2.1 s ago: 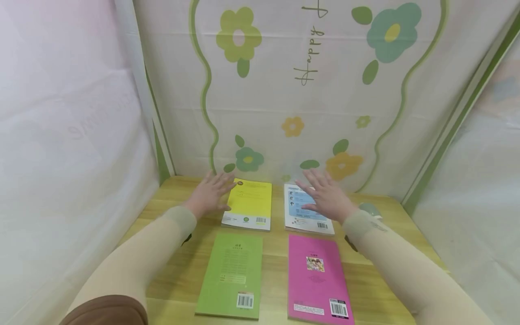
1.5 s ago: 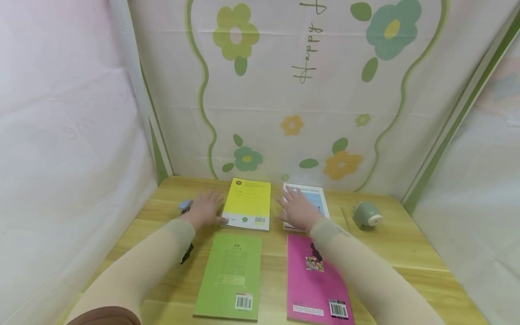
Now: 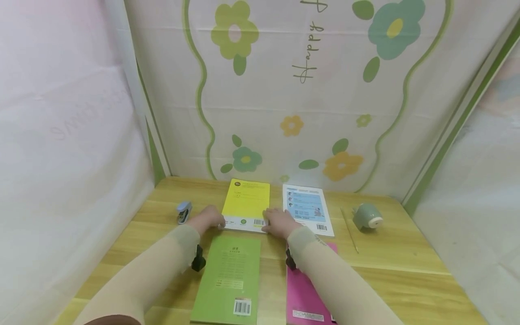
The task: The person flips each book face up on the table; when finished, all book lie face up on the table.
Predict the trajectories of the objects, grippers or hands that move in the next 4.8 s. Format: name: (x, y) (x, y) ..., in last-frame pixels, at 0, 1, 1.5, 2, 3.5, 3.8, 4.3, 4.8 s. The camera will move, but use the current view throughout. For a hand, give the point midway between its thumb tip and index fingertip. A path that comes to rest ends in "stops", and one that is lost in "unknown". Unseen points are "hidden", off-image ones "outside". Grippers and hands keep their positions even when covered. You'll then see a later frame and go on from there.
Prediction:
yellow book: (246, 205) (246, 205) (247, 202) (246, 197) (266, 197) (269, 193) (271, 190) (276, 183)
left hand: (217, 224) (220, 225) (223, 218) (223, 215) (233, 210) (233, 212) (240, 213) (245, 207)

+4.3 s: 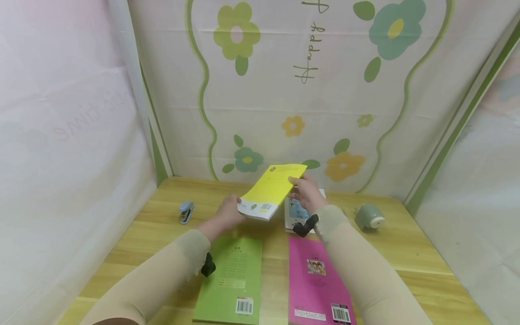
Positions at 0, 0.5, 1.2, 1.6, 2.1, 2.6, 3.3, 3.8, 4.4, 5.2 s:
yellow book: (272, 190) (277, 183) (287, 176) (273, 188) (264, 182) (264, 183) (254, 188) (252, 200) (249, 202) (249, 204)
left hand: (241, 212) (247, 206) (262, 202) (248, 196) (236, 197) (235, 198) (229, 206) (230, 216) (230, 216) (221, 222)
right hand: (290, 176) (292, 171) (295, 166) (277, 171) (279, 191) (280, 199) (273, 201) (272, 209) (271, 211) (272, 215)

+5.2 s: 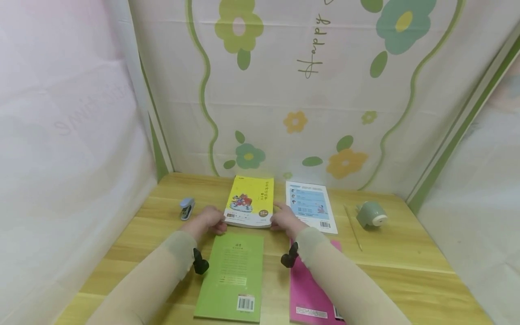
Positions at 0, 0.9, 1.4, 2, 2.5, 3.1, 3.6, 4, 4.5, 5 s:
left hand: (222, 219) (221, 222) (259, 206) (289, 218) (291, 216) (294, 222) (293, 214) (293, 211) (292, 205) (286, 205)
right hand: (273, 213) (281, 208) (329, 196) (330, 213) (329, 213) (329, 212) (329, 213) (332, 211) (338, 201) (343, 195)

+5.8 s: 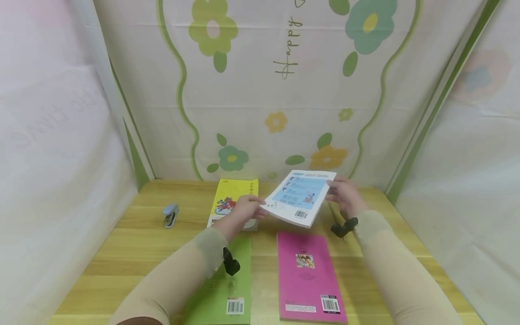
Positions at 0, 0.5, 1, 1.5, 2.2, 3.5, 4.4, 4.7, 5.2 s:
white illustrated book: (299, 196) (299, 191) (299, 188) (305, 179) (307, 174) (300, 180) (294, 179) (293, 181) (291, 189)
left hand: (263, 207) (265, 206) (266, 201) (279, 197) (286, 196) (274, 190) (271, 195) (270, 196) (273, 208)
right hand: (328, 181) (328, 178) (327, 178) (330, 171) (329, 166) (323, 180) (317, 194) (317, 196) (316, 199)

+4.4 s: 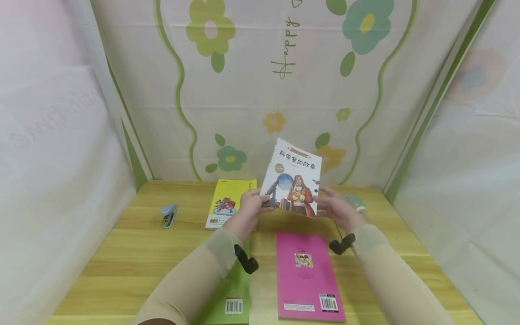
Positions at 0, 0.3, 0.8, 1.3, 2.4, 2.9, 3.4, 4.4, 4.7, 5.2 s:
white illustrated book: (292, 179) (291, 180) (289, 189) (291, 195) (291, 201) stops
left hand: (269, 195) (269, 196) (271, 207) (269, 214) (272, 219) (276, 218) unknown
right hand: (316, 193) (316, 195) (314, 198) (313, 201) (313, 210) (311, 217) (314, 205) (241, 254) (242, 255) unknown

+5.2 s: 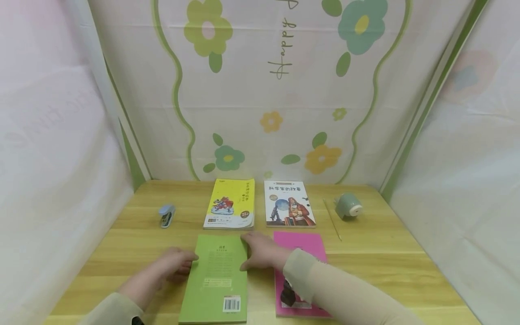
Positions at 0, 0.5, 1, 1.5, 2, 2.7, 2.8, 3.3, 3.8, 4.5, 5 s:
green book: (218, 275) (218, 275) (217, 274) (221, 265) (232, 245) (240, 232) (241, 231) (247, 222) (246, 217) (251, 211) (256, 206)
left hand: (193, 260) (197, 278) (192, 276) (196, 266) (208, 245) (215, 236) (214, 234) (212, 237) (216, 237) (223, 231) (233, 229)

